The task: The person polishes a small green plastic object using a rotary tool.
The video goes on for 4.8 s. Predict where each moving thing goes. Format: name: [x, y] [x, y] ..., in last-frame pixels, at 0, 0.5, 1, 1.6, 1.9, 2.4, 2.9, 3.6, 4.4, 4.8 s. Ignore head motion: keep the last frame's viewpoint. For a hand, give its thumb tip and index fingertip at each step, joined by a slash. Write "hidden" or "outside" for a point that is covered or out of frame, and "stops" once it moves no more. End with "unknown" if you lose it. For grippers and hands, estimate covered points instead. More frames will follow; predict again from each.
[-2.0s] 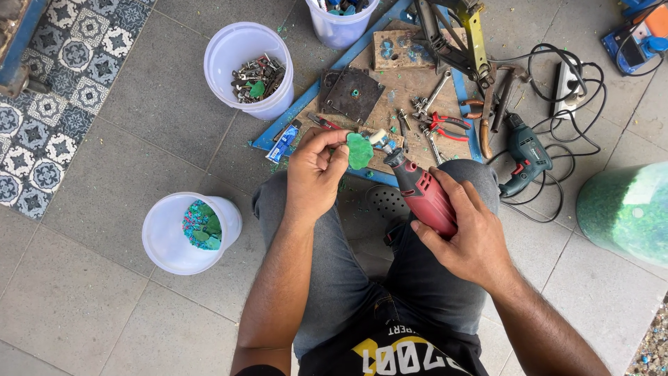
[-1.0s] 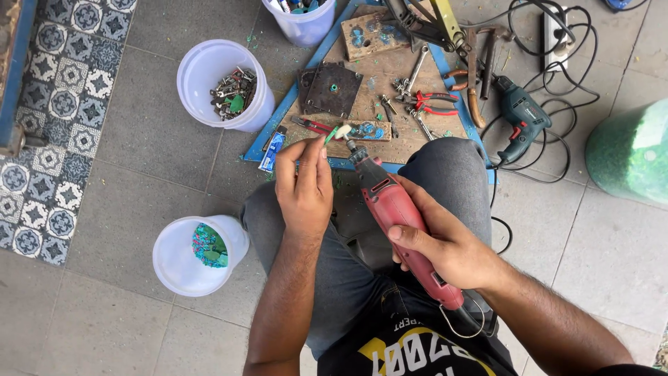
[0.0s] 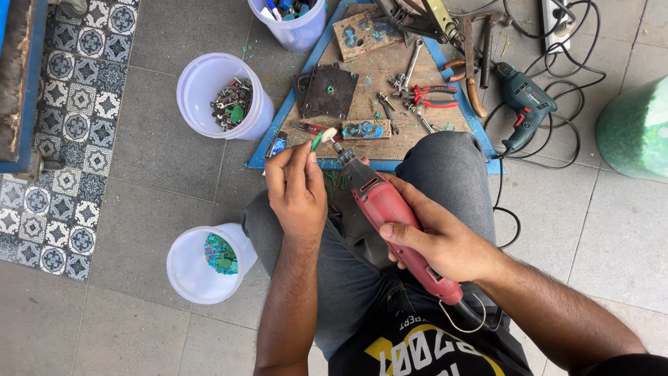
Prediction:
small green plastic piece: [317, 140] [315, 142] [315, 141] [309, 145] [308, 145] [314, 145] [308, 149] [317, 141] [316, 143] [334, 143]
red rotary tool: [395, 220] [393, 223] [393, 224] [403, 219] [400, 220] [388, 221] [391, 224] [383, 215] [392, 213] [388, 207]
left hand: [313, 155]/[307, 142] [312, 155]/[306, 142] [311, 155]/[307, 142] [297, 153]/[294, 140] [301, 155]/[296, 137] [309, 153]/[302, 146] [308, 156]/[288, 135] [311, 154]/[304, 147] [301, 148]/[306, 132] [322, 150]/[325, 134]
right hand: [384, 230]/[375, 179] [381, 237]/[369, 183] [382, 242]/[371, 185] [392, 236]/[385, 180] [391, 236]/[384, 183] [380, 232]/[380, 182] [383, 241]/[380, 190] [379, 240]/[387, 181] [391, 243]/[391, 189] [377, 231]/[389, 180]

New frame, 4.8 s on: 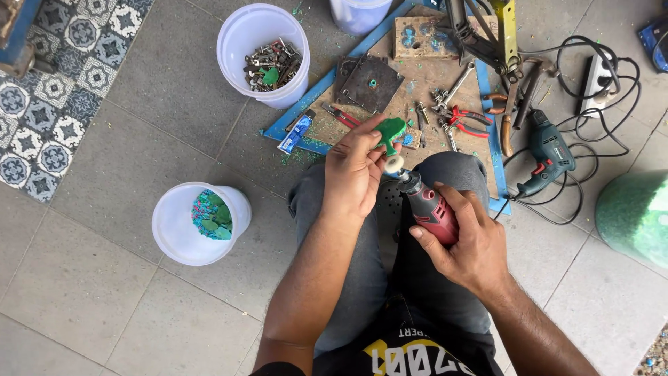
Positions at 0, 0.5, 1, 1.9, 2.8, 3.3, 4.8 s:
small green plastic piece: [389, 132] [391, 133] [394, 132] [391, 132] [390, 123] [403, 130] [411, 163]
red rotary tool: [432, 212] [432, 213] [434, 215] [444, 215] [445, 217] [449, 209] [489, 196]
left hand: [374, 135]/[382, 120] [376, 137]/[382, 120] [379, 137]/[384, 120] [384, 138]/[380, 119] [378, 131]/[372, 127] [394, 137]/[382, 129] [401, 147]/[401, 143]
right hand: [411, 233]/[441, 186] [412, 233]/[444, 186] [415, 235]/[446, 188] [425, 233]/[453, 188] [428, 237]/[454, 191] [429, 233]/[453, 186] [480, 202]/[481, 176]

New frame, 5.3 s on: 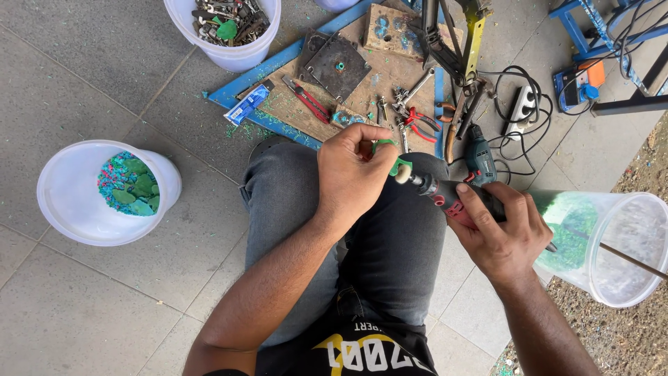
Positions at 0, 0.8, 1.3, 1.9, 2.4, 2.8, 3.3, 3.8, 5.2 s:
small green plastic piece: [396, 162] [388, 153] [387, 146] [394, 140] [402, 135] [412, 134] [409, 133] [407, 133] [397, 137]
red rotary tool: [459, 203] [462, 207] [458, 213] [458, 216] [432, 223] [430, 216] [429, 211] [429, 211] [437, 209]
left hand: [391, 144]/[388, 140] [393, 154]/[390, 144] [387, 147]/[388, 131] [391, 140]/[389, 118] [397, 140]/[387, 128] [402, 143]/[397, 130] [396, 144]/[397, 127] [395, 144]/[395, 126] [386, 140]/[385, 126]
right hand: [446, 208]/[458, 185] [450, 211]/[459, 186] [445, 222]/[458, 191] [436, 234]/[463, 189] [418, 236]/[443, 188] [410, 231]/[444, 185] [410, 229]/[442, 180] stops

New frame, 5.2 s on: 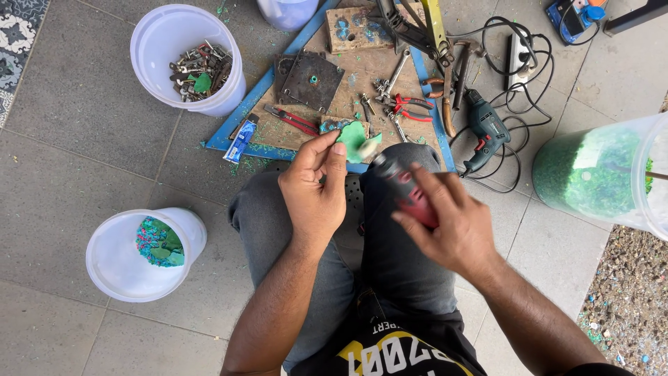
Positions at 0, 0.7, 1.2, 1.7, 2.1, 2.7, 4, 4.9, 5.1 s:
small green plastic piece: [353, 140] [355, 138] [362, 136] [368, 153] [370, 161] [373, 163] hidden [374, 164] [374, 163]
red rotary tool: [415, 198] [423, 210] [414, 194] [442, 207] [442, 204] [445, 201] [456, 185] [459, 191] [459, 190]
left hand: [341, 147]/[339, 133] [347, 150]/[339, 128] [355, 155]/[352, 137] [356, 155]/[360, 147] [355, 157]/[364, 148] [359, 162]/[368, 149] [354, 169]/[370, 154] [365, 166]/[364, 156] [363, 164]/[362, 155]
right hand: [394, 222]/[413, 167] [406, 232]/[429, 176] [397, 217]/[412, 161] [421, 229]/[444, 173] [424, 222]/[439, 173] [425, 215]/[442, 169] [450, 191]/[440, 169] [450, 199]/[450, 169] [448, 196]/[451, 166]

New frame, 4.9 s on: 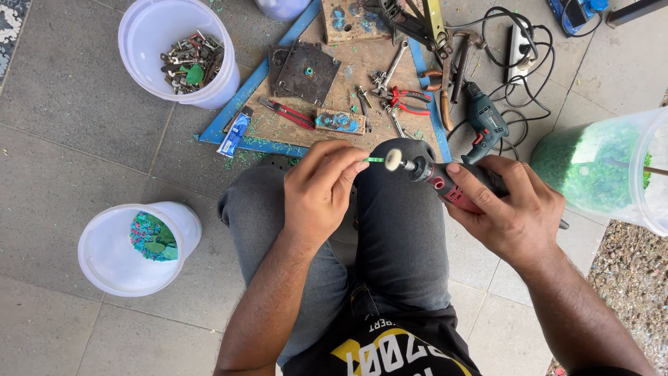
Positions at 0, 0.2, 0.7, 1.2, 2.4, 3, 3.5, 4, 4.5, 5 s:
small green plastic piece: [374, 160] [374, 159] [373, 162] [369, 163] [371, 170] [364, 150] [369, 157] [356, 140] [367, 139] [369, 141]
red rotary tool: [461, 187] [461, 186] [464, 181] [467, 181] [448, 196] [430, 206] [444, 206] [430, 258] [413, 227] [421, 220]
left hand: [365, 162]/[363, 152] [362, 160]/[362, 151] [364, 161]/[364, 148] [359, 159]/[359, 147] [362, 175]/[365, 163] [360, 157]/[357, 130] [359, 152]/[357, 138] [350, 152]/[345, 133] [356, 154]/[356, 137] [356, 154]/[353, 139]
right hand: [452, 195]/[452, 165] [450, 192]/[453, 162] [456, 188]/[447, 166] [454, 187]/[446, 165] [426, 212]/[449, 163] [417, 219]/[428, 178] [427, 219]/[446, 174] [424, 244]/[413, 208] [403, 217]/[413, 162] [413, 212]/[417, 156]

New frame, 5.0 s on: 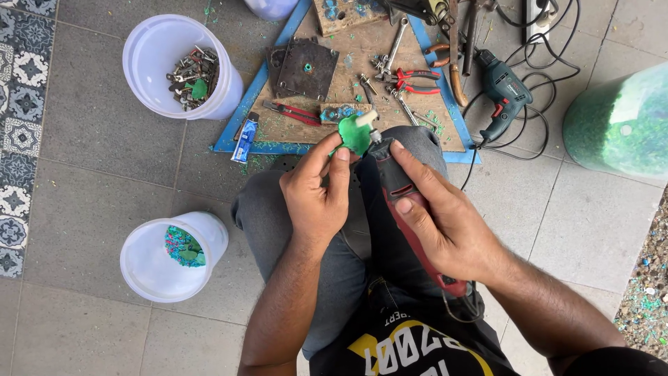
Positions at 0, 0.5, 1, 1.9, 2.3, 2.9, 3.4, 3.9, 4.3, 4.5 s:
small green plastic piece: [354, 135] [354, 136] [351, 142] [350, 137] [350, 136] [348, 137] [345, 135] [361, 158] [366, 167] [367, 167]
red rotary tool: [411, 212] [414, 204] [426, 203] [431, 231] [432, 229] [436, 233] [429, 238] [443, 201] [451, 191] [446, 196]
left hand: [342, 150]/[338, 134] [342, 152]/[339, 134] [337, 155]/[338, 136] [336, 154]/[336, 135] [336, 156]/[335, 137] [332, 155]/[331, 136] [334, 157]/[330, 136] [339, 164]/[341, 140] [349, 172]/[350, 152] [348, 173]/[350, 154]
right hand: [402, 205]/[402, 146] [401, 204]/[399, 143] [419, 216]/[410, 160] [418, 214]/[400, 160] [415, 218]/[398, 161] [420, 215]/[409, 154] [413, 221]/[400, 162] [429, 219]/[416, 189] [435, 213]/[416, 196] [433, 216]/[415, 199]

